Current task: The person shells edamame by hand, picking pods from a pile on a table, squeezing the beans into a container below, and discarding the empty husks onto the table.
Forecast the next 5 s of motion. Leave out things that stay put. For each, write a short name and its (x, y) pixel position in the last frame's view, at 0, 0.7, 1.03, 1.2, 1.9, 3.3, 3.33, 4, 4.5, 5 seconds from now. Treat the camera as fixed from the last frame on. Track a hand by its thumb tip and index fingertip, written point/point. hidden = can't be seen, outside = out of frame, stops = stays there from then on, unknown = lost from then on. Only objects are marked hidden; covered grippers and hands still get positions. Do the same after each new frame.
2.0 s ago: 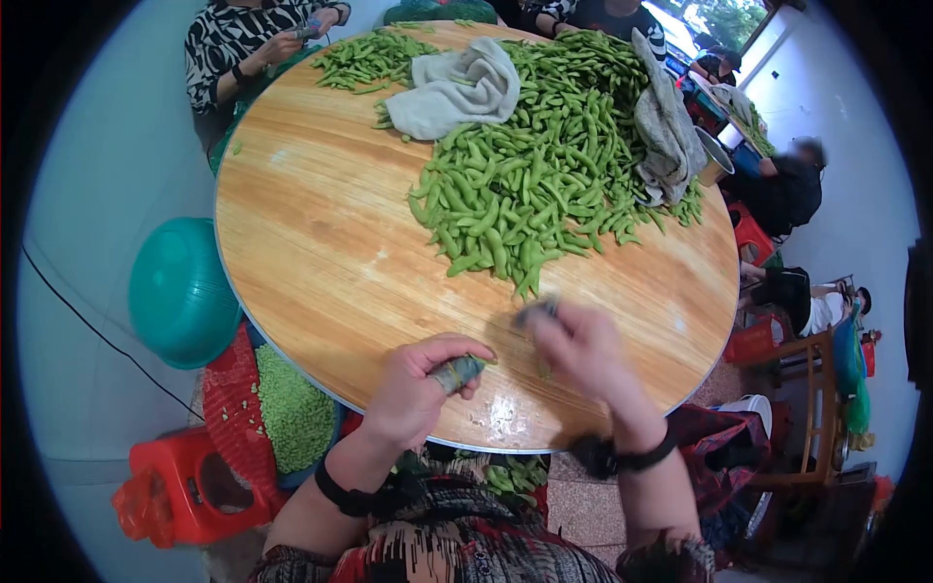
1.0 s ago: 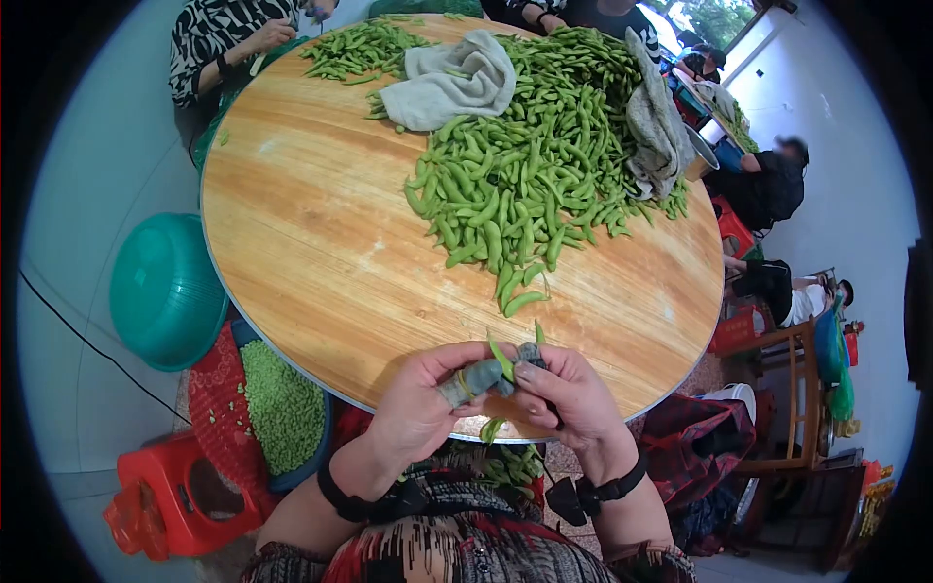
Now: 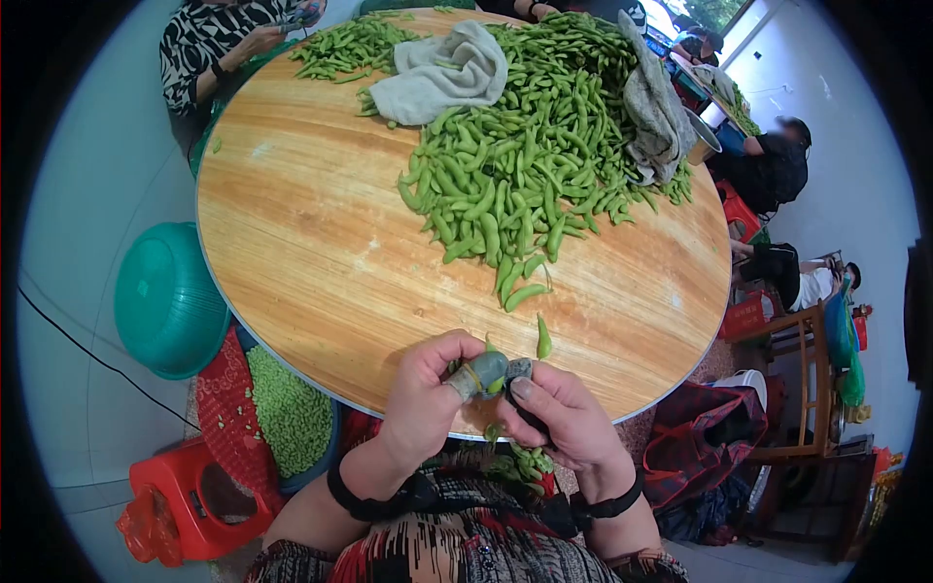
green edamame pod: hidden hidden hidden hidden hidden (518, 379) (515, 376) (510, 358) stops
left hand: (489, 363)/(490, 366) (472, 368)/(480, 349) (471, 371)/(489, 355) (486, 376)/(492, 346) (475, 381)/(483, 358) (509, 355)/(509, 355) (508, 355)/(507, 357) (514, 347)/(517, 337) (484, 333)/(492, 279) (522, 371)/(500, 285)
right hand: (519, 384)/(501, 402) (503, 352)/(515, 363) (507, 306)/(546, 304) (508, 340)/(537, 349) (505, 368)/(524, 374) (538, 372)/(519, 389) (538, 373)/(519, 390) (525, 360)/(520, 368) (509, 341)/(515, 355) (519, 322)/(508, 317)

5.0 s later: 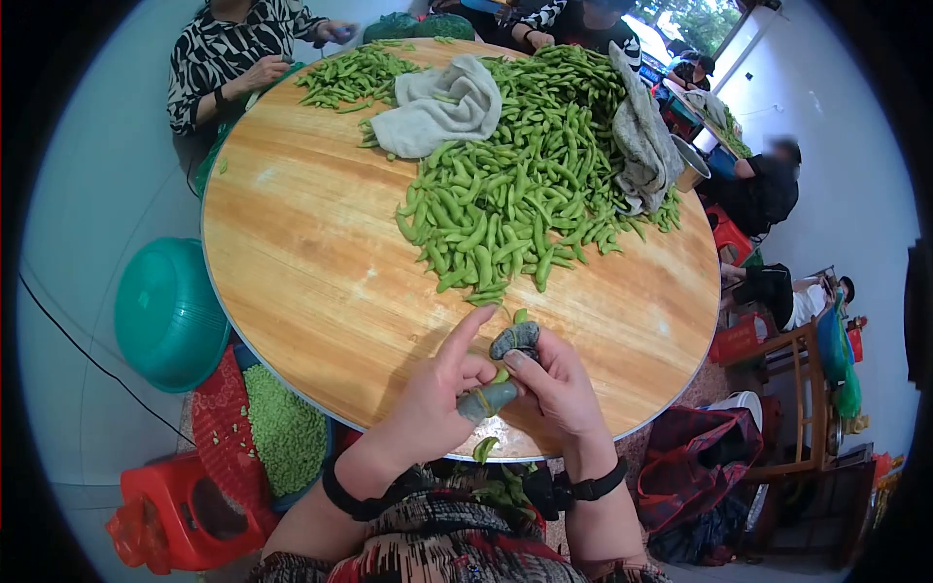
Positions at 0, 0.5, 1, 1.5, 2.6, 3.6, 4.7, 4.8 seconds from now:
green edamame pod: (520, 318) (520, 318) (520, 318) (520, 318) (520, 318) (521, 331) (477, 372) (482, 391)
green edamame pod: (500, 375) (500, 382) (482, 349) (512, 433) hidden hidden hidden hidden
green edamame pod: (488, 356) (488, 356) (488, 356) (488, 356) (478, 377) hidden hidden hidden
left hand: (509, 393)/(489, 313) (501, 397)/(498, 331) (463, 376)/(465, 350) (410, 346)/(422, 323) (493, 403)/(497, 381) (423, 350)/(431, 336) (486, 390)/(483, 386) (493, 408)/(488, 398)
right hand: (506, 347)/(496, 342) (509, 365)/(504, 360) (503, 336)/(501, 338) (532, 405)/(529, 394) (502, 395)/(492, 409) (525, 370)/(527, 347) (511, 402)/(500, 423) (509, 409)/(495, 430)

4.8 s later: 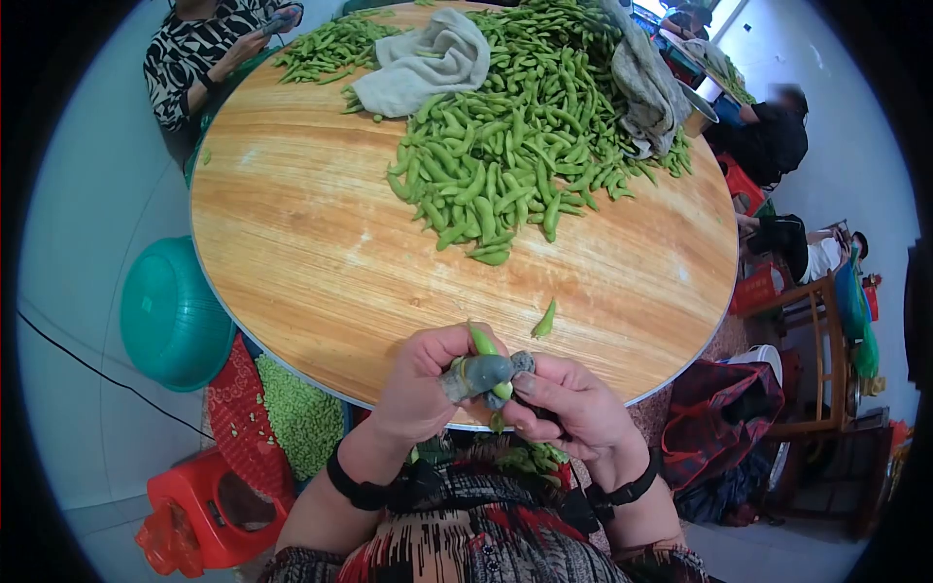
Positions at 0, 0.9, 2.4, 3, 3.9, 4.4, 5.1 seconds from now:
green edamame pod: (544, 321) hidden (510, 335) (480, 321) (483, 318) hidden hidden
green edamame pod: (487, 354) (493, 334) hidden hidden hidden hidden hidden
green edamame pod: hidden hidden hidden hidden hidden (514, 242) (499, 324)
left hand: (502, 373)/(496, 362) (495, 349)/(517, 293) (496, 321)/(502, 317) (460, 307)/(469, 304) (461, 309)/(483, 296) (412, 295)/(428, 269) (480, 304)/(486, 295)
right hand: (522, 373)/(507, 397) (521, 312)/(514, 333) (535, 343)/(529, 369) (514, 334)/(523, 373) (501, 343)/(496, 371) (518, 264)/(525, 257) (519, 330)/(519, 364)

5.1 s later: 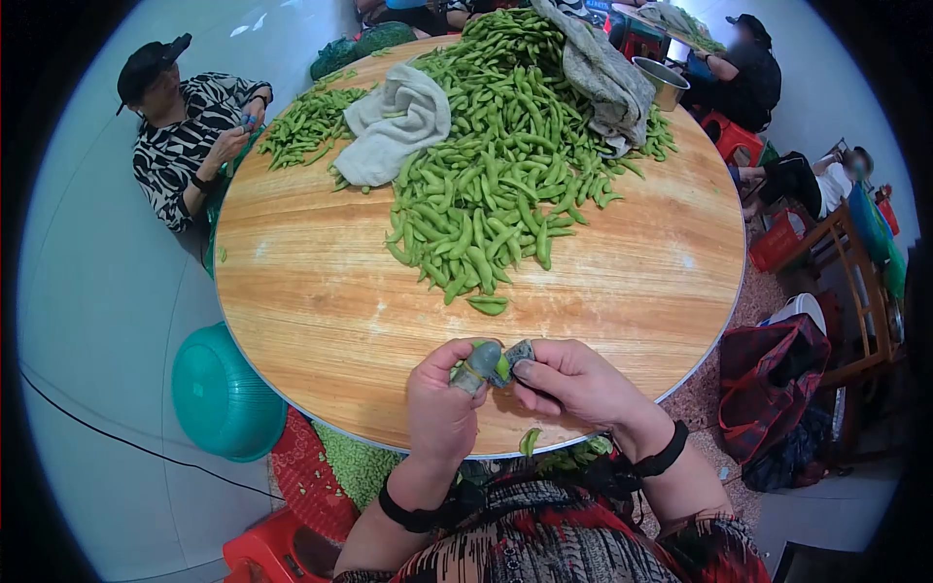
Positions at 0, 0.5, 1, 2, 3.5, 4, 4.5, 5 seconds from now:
green edamame pod: (488, 308) (488, 308) (488, 308) (477, 343) (507, 378) (495, 373) (501, 358) hidden
left hand: (482, 352)/(487, 342) (504, 375)/(496, 347) (503, 410)/(522, 374) (401, 414)/(400, 382) (495, 394)/(504, 326) (482, 377)/(483, 363) (470, 371)/(493, 362) (415, 369)/(417, 336)
right hand: (518, 369)/(525, 397) (518, 367)/(526, 392) (519, 377)/(517, 386) (496, 365)/(491, 357) (521, 365)/(521, 362) (511, 389)/(516, 380) (491, 397)/(500, 387) (491, 335)/(509, 328)

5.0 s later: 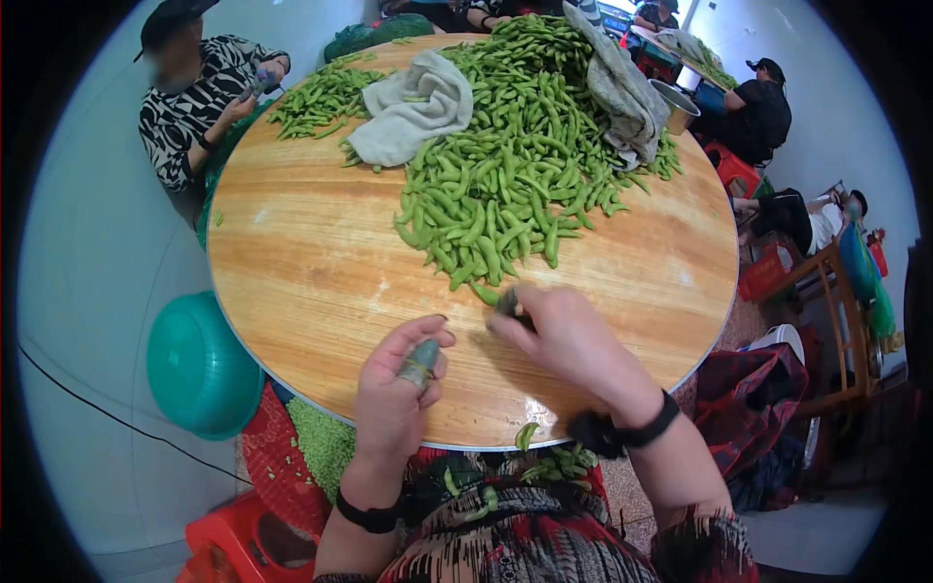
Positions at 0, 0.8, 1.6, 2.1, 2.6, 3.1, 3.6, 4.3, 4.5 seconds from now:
green edamame pod: (487, 294) (500, 357) (510, 376) hidden hidden hidden hidden hidden hidden
green edamame pod: hidden hidden hidden (515, 341) (513, 362) (515, 344) hidden hidden hidden
left hand: (423, 349)/(427, 316) (494, 371)/(493, 348) (494, 379)/(513, 348) (503, 349)/(514, 326) (504, 363)/(514, 357) (517, 372)/(511, 325) (484, 383)/(475, 325) (457, 385)/(469, 360) (487, 448)/(533, 427)
right hand: (502, 322)/(519, 317) (522, 368)/(529, 398) (560, 258)/(577, 260) (535, 347)/(532, 365) (534, 363)/(534, 381) (536, 349)/(529, 349) (487, 366)/(489, 361) (524, 332)/(557, 341) (525, 343)/(553, 349)

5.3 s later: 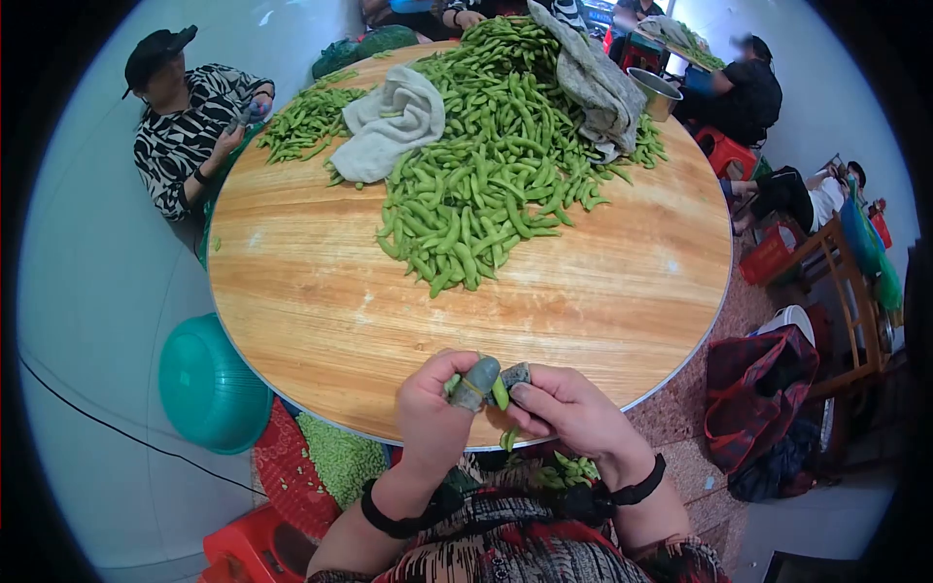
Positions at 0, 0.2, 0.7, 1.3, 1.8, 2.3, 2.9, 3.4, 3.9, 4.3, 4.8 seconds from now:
green edamame pod: (499, 391) (500, 394) (522, 399) (522, 399) (543, 401) hidden hidden hidden hidden hidden hidden
green edamame pod: hidden hidden hidden (532, 280) (539, 275) (498, 369) (514, 385) (548, 396) (548, 396) hidden hidden
green edamame pod: hidden hidden hidden hidden hidden (517, 280) (517, 280) (517, 280) (530, 297) (512, 363) (498, 359)
left hand: (484, 374)/(487, 364) (485, 371)/(490, 369) (460, 340)/(461, 310) (521, 380)/(512, 348) (506, 406)/(521, 389) (478, 366)/(483, 354) (505, 379)/(510, 362) (468, 359)/(471, 338) (497, 363)/(506, 342) (498, 359)/(505, 350) (509, 378)/(506, 347)
right hand: (515, 388)/(512, 412) (516, 386)/(516, 410) (486, 310)/(495, 322) (525, 346)/(534, 345) (539, 277)/(552, 267) (511, 372)/(508, 391) (529, 377)/(530, 398) (521, 311)/(536, 308) (545, 313)/(556, 313) (537, 372)/(537, 400) (524, 372)/(529, 395)

